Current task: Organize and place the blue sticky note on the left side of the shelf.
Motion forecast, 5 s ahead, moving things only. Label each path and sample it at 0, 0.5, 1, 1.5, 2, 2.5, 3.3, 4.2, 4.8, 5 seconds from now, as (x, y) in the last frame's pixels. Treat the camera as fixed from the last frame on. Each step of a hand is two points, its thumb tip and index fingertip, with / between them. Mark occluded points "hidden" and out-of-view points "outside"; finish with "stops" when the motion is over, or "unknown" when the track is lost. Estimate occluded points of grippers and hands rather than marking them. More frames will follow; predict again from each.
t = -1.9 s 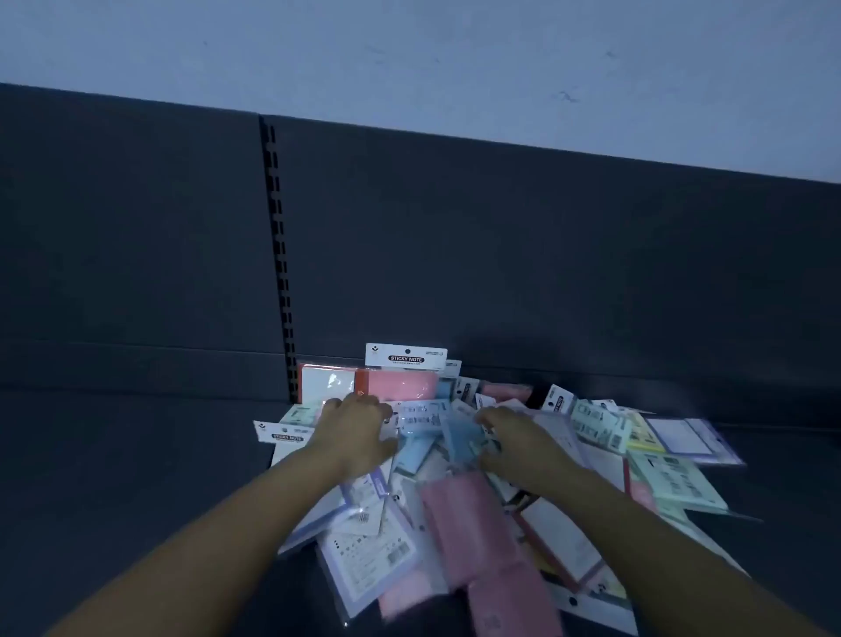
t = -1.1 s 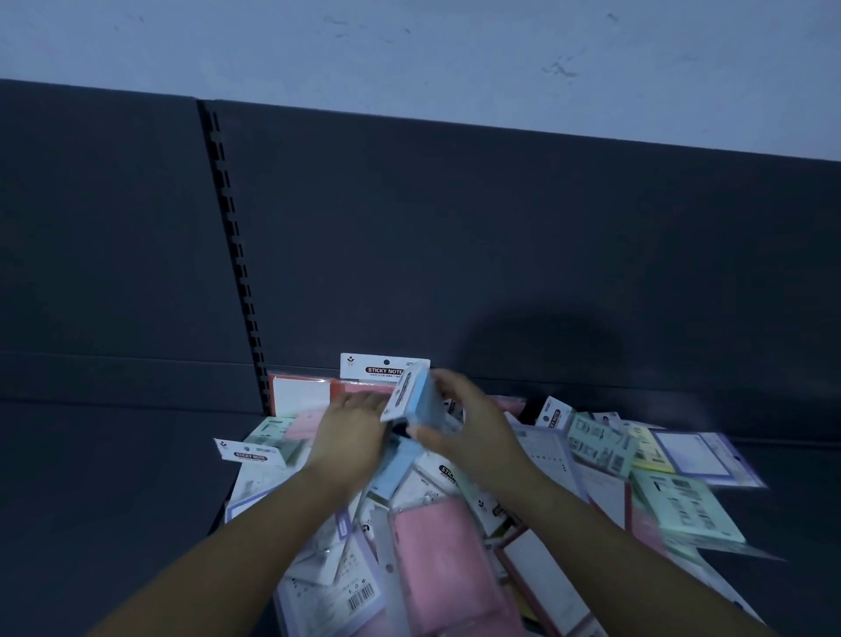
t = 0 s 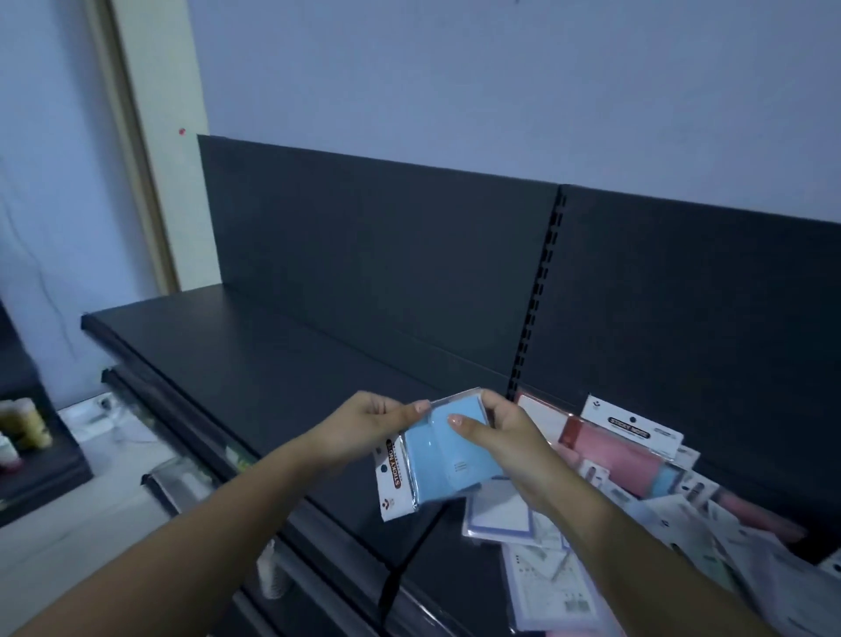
blue sticky note pack: (410, 470) (160, 393) (88, 381) (143, 323) (159, 303) (162, 279) (143, 277) hidden hidden hidden
blue sticky note pack: (447, 449) (271, 400) (195, 386) (205, 336) (205, 327) (205, 310) (200, 301) stops
left hand: (431, 402)/(421, 448) (160, 389)/(181, 389) (80, 393)/(97, 364) (137, 326)/(152, 308) (154, 309)/(167, 296) (164, 289)/(179, 284) (197, 287)/(211, 276) (342, 474)/(366, 471) (492, 437)/(508, 432) (536, 475)/(556, 467)
right hand: (448, 416)/(446, 408) (245, 374)/(244, 376) (153, 355)/(157, 354) (182, 320)/(189, 305) (183, 309)/(188, 299) (172, 297)/(191, 284) (203, 305)/(220, 298) (307, 630)/(326, 611) (557, 605)/(590, 597) outside

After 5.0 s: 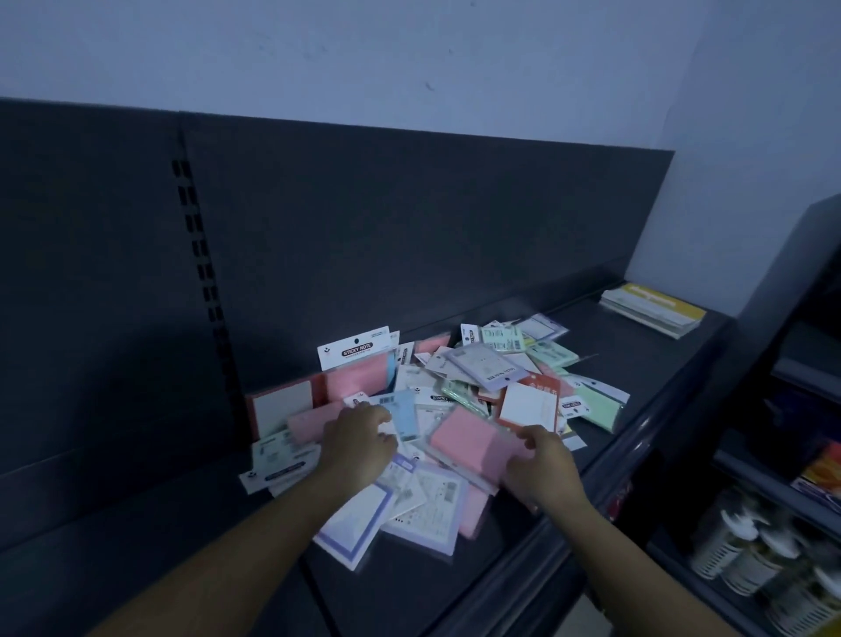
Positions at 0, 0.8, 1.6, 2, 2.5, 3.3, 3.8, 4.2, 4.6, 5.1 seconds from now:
pink sticky note pack: (467, 443) (490, 459) (350, 477) outside hidden hidden outside outside hidden hidden
pink sticky note pack: (515, 466) (529, 477) (415, 447) outside outside outside outside outside outside outside
left hand: (390, 427)/(388, 408) (492, 480)/(509, 416) (315, 470)/(321, 471) outside unknown
right hand: (514, 462)/(517, 434) (532, 447)/(538, 447) (458, 431)/(459, 395) outside/(160, 599) outside unknown

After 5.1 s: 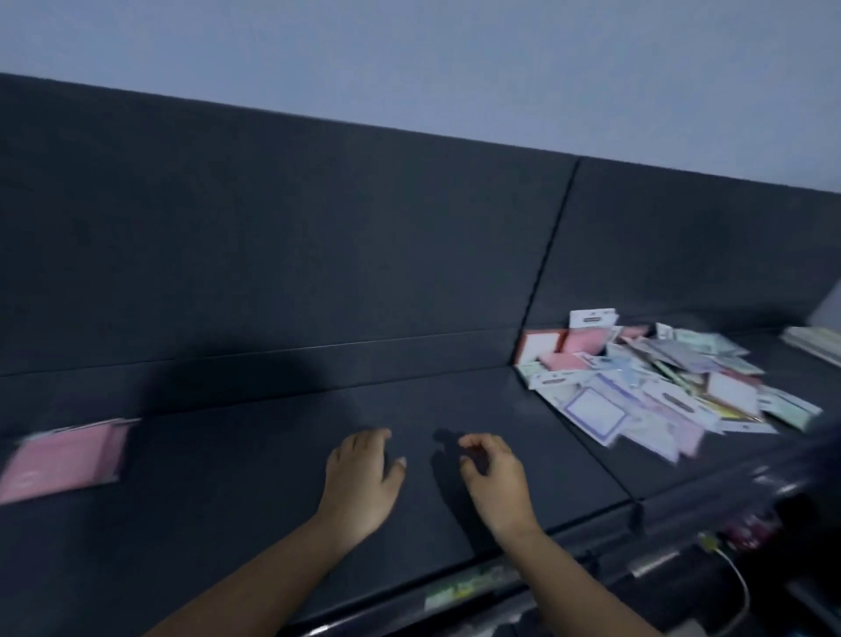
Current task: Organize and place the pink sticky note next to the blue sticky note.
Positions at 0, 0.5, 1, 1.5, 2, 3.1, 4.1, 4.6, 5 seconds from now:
small green sticky note pack: hidden hidden hidden (723, 387) (695, 357) (637, 390) (381, 492) (268, 442) (230, 427)
green sticky note pack with barcode: (691, 338) (691, 338) (691, 338) (691, 338) (703, 363) (596, 370) (380, 435) (295, 428) (254, 418)
left hand: (401, 447)/(390, 418) (714, 497)/(684, 466) (769, 444)/(744, 422) (718, 378)/(697, 377) (693, 355)/(694, 349) (645, 403)/(614, 387) (373, 478)/(373, 476) (264, 450)/(236, 413) (244, 425)/(222, 408)
right hand: (462, 458)/(456, 446) (808, 544)/(800, 532) outside (826, 412)/(821, 401) (760, 357)/(757, 342) (656, 365)/(660, 363) (403, 434)/(395, 435) (311, 429)/(306, 423) (272, 419)/(268, 410)

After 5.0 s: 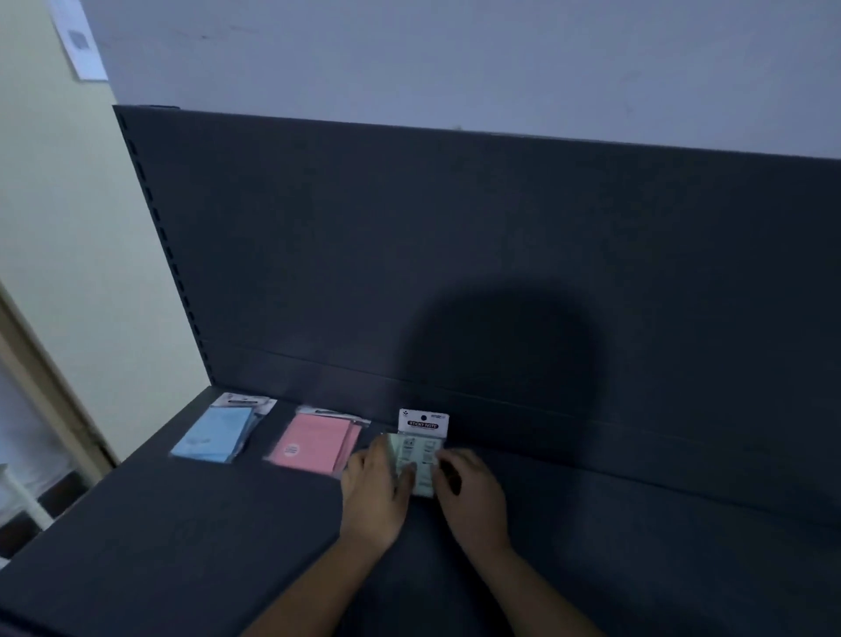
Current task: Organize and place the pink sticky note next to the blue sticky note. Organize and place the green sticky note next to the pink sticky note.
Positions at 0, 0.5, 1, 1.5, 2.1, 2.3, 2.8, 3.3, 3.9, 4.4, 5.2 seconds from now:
green sticky note pack with barcode: (419, 454) (412, 439) (396, 422) stops
left hand: (409, 459)/(395, 434) (395, 459)/(384, 426) (497, 479)/(495, 441) outside outside outside outside outside outside outside outside
right hand: (435, 464)/(434, 450) (418, 460)/(427, 433) (550, 530)/(553, 503) outside unknown

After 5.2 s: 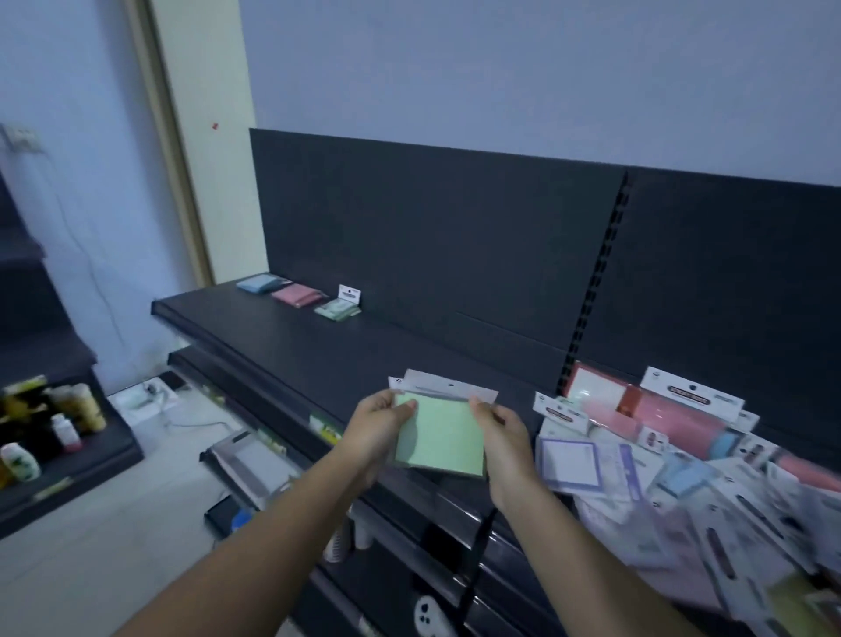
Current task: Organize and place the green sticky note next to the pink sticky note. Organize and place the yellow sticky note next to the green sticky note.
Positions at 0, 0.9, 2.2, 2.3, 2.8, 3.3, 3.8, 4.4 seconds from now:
green sticky note pack: (420, 418) hidden hidden hidden hidden (288, 281) hidden hidden
large green sticky note pack: (442, 428) (297, 347) (337, 308) (338, 314) (332, 324) (315, 324) stops
left hand: (413, 402)/(426, 404) (255, 329)/(255, 324) (296, 305)/(294, 276) (296, 309)/(299, 282) (289, 315)/(298, 284) (338, 336)/(357, 317) (525, 490)/(553, 479) outside
right hand: (470, 400)/(470, 407) (302, 341)/(298, 336) (312, 308)/(327, 278) (310, 313)/(326, 286) (304, 317)/(324, 294) (348, 344)/(368, 328) (561, 569)/(588, 554) outside

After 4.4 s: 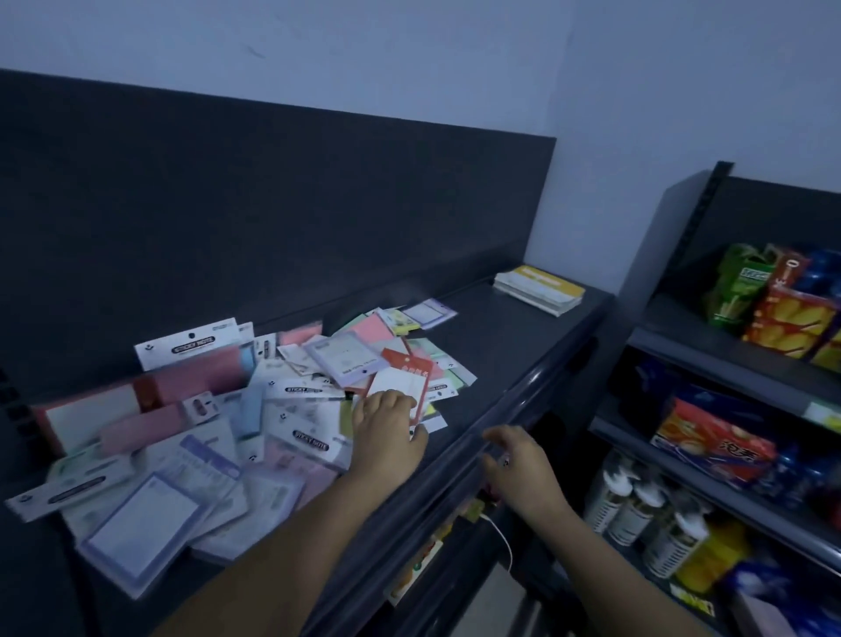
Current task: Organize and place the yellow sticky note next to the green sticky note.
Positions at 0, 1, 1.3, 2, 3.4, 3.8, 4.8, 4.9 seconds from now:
small pink sticky note pack: (372, 330) (372, 337) (372, 307) (256, 387) hidden hidden hidden hidden
small pink sticky note pack: hidden (432, 333) (447, 304) (323, 345) hidden hidden hidden hidden
left hand: (420, 417)/(417, 398) (378, 330)/(367, 315) (378, 293)/(374, 285) (251, 347)/(252, 353) unknown
right hand: (480, 455)/(479, 431) (432, 330)/(437, 338) (449, 296)/(448, 302) (334, 334)/(334, 330) unknown

